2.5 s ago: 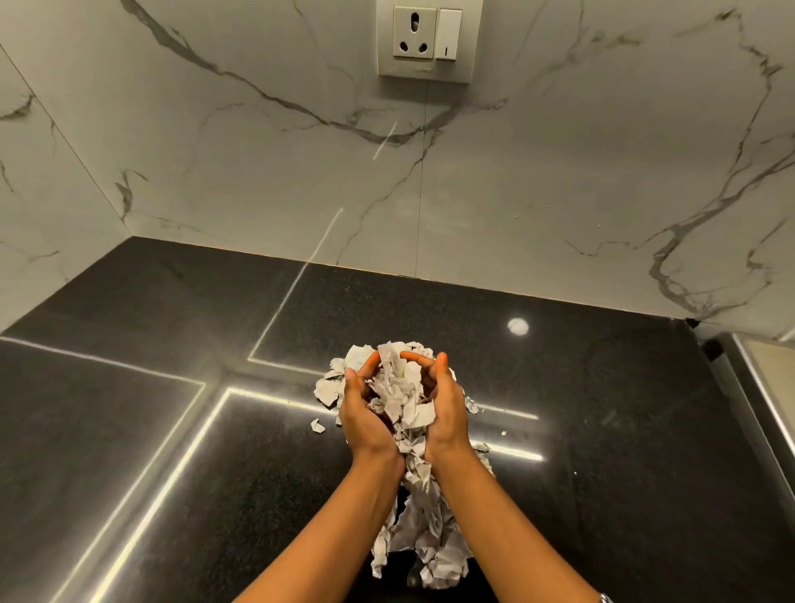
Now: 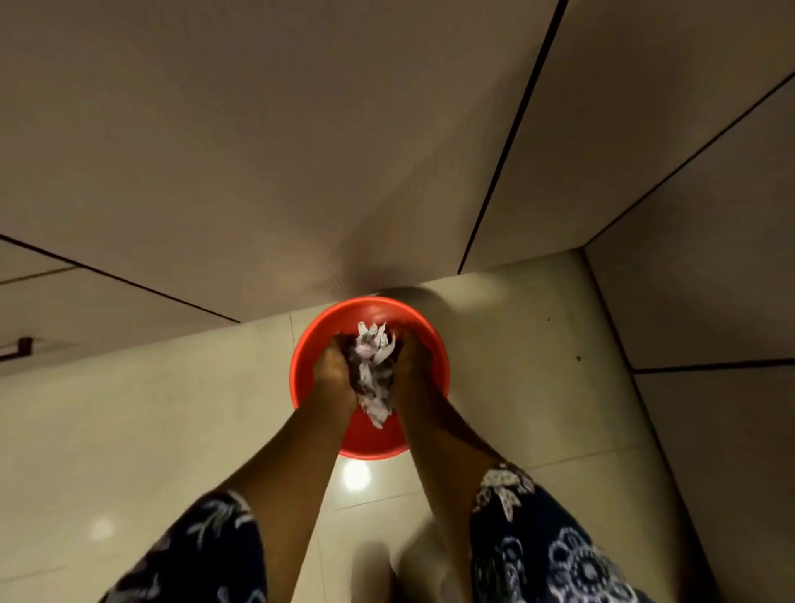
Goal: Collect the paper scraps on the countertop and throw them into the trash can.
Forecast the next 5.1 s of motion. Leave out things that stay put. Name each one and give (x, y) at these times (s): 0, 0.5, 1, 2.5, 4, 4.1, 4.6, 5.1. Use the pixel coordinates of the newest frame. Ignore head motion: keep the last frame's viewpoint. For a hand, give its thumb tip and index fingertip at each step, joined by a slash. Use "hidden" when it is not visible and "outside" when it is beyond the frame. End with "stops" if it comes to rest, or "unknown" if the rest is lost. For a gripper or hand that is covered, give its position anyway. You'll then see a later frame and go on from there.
handful of torn white paper scraps: (373, 370) (386, 398) hidden hidden hidden hidden hidden hidden
left hand: (340, 335)/(368, 336) (332, 376)/(365, 368) unknown

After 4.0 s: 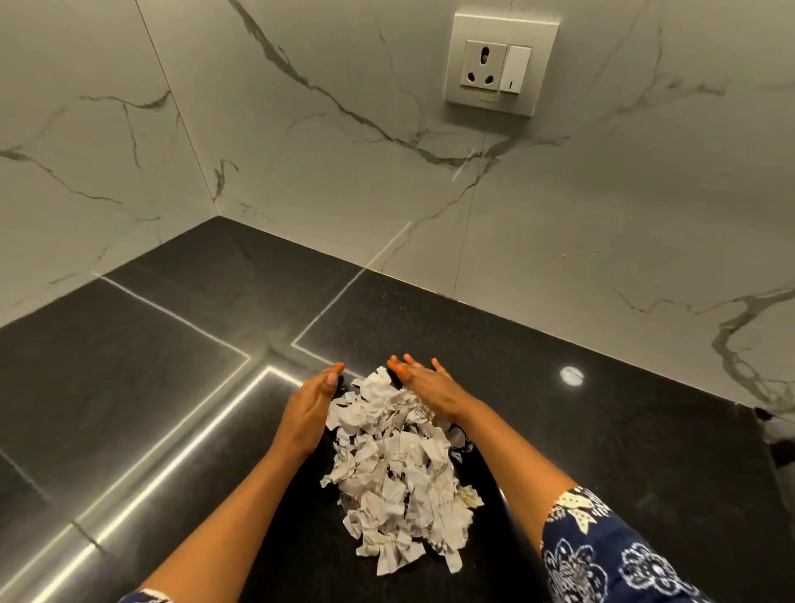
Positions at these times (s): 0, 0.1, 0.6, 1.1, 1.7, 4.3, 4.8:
handful of torn white paper scraps: (395, 458) (397, 459) (391, 475) (389, 455) (394, 431) outside hidden
left hand: (335, 372)/(346, 360) (338, 374)/(349, 363) (325, 474)/(326, 445) (364, 407)/(376, 395) (345, 398)/(383, 390) outside outside
right hand: (400, 365)/(390, 360) (393, 367)/(379, 370) (443, 492)/(464, 450) (412, 413)/(409, 397) (438, 392)/(406, 384) outside outside

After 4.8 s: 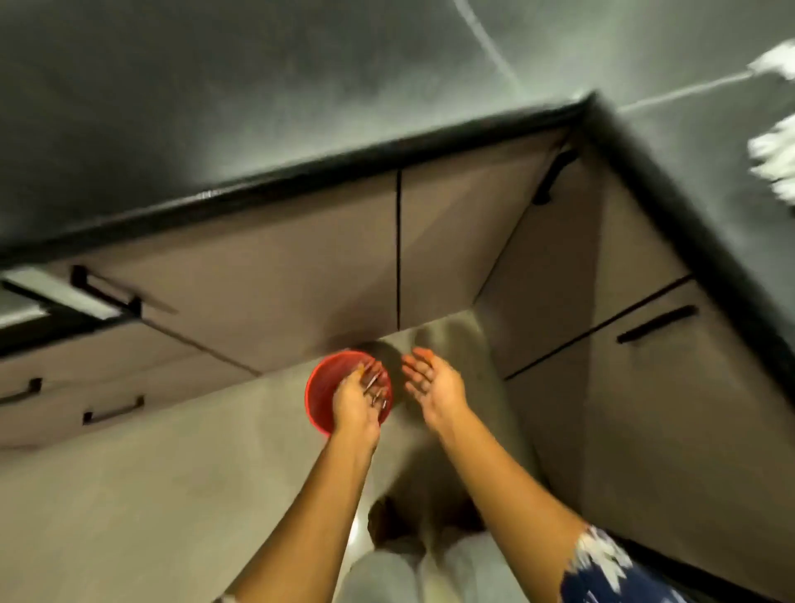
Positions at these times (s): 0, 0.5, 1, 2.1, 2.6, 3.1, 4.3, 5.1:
handful of torn white paper scraps: (778, 149) (778, 149) (778, 149) (748, 184) (772, 177) (740, 186) (733, 197) (762, 179)
left hand: (364, 366)/(375, 358) (751, 198)/(770, 180) outside/(775, 103) outside outside/(779, 77) (760, 57)/(728, 53) outside/(766, 51) outside
right hand: (427, 357)/(413, 354) outside outside outside outside outside outside/(792, 95) outside

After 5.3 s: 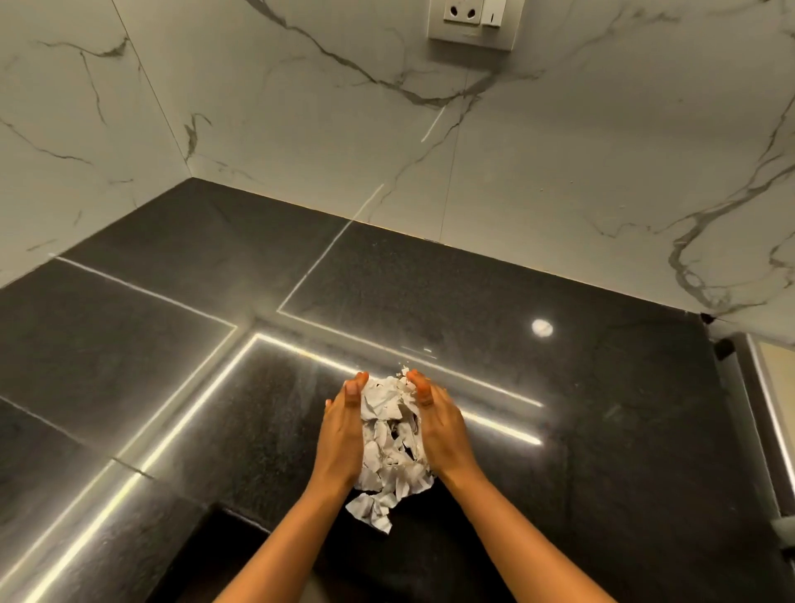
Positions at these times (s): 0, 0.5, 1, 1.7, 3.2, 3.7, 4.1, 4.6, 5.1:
handful of torn white paper scraps: (393, 441) (394, 399) (393, 361) (410, 387) outside outside stops
left hand: (349, 379)/(368, 370) (343, 368)/(381, 366) (356, 335)/(378, 330) (377, 368)/(392, 361) outside outside outside outside outside
right hand: (425, 382)/(404, 369) (439, 358)/(394, 360) (433, 321)/(393, 326) (447, 344)/(411, 356) outside outside outside/(352, 594) outside outside

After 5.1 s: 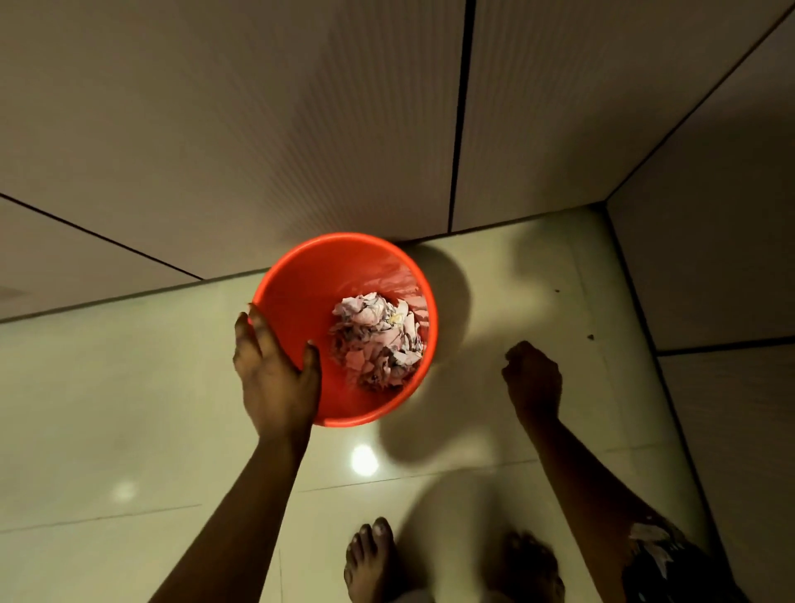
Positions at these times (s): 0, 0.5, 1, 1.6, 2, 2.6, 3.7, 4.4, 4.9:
left hand: (308, 342)/(248, 308) (322, 368)/(263, 321) unknown
right hand: (514, 366)/(509, 358) (436, 335)/(427, 305) unknown

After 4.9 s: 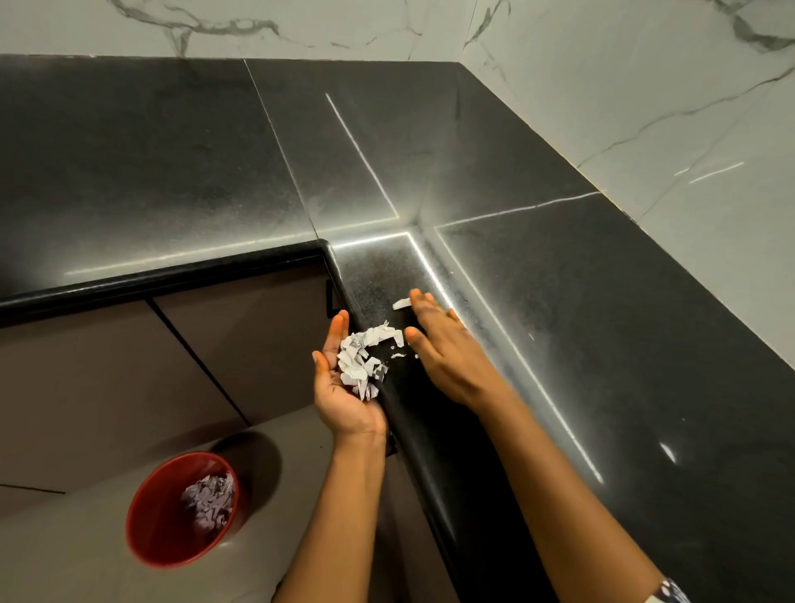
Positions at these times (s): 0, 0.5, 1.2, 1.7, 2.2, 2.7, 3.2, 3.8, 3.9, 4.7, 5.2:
small bunch of white paper scraps: (364, 361) (365, 372) (363, 379) (356, 384) (355, 394) (352, 386) (337, 406) (140, 519) (150, 528) (176, 501) (176, 501)
left hand: (321, 350)/(345, 316) (320, 357)/(346, 326) (323, 363)/(348, 331) (320, 364)/(347, 332) (323, 374)/(347, 341) (322, 367)/(345, 334) (315, 375)/(326, 349) (122, 500)/(139, 476) (133, 513)/(151, 493) (143, 518)/(152, 508) (119, 517)/(135, 516)
right hand: (407, 328)/(411, 289) (410, 329)/(385, 312) (393, 351)/(422, 307) (443, 306)/(395, 302) (403, 439)/(436, 362) (356, 391)/(366, 318) (452, 347)/(387, 326) (218, 460)/(188, 463) (200, 482)/(181, 484) (199, 512)/(205, 498) (188, 516)/(197, 501)

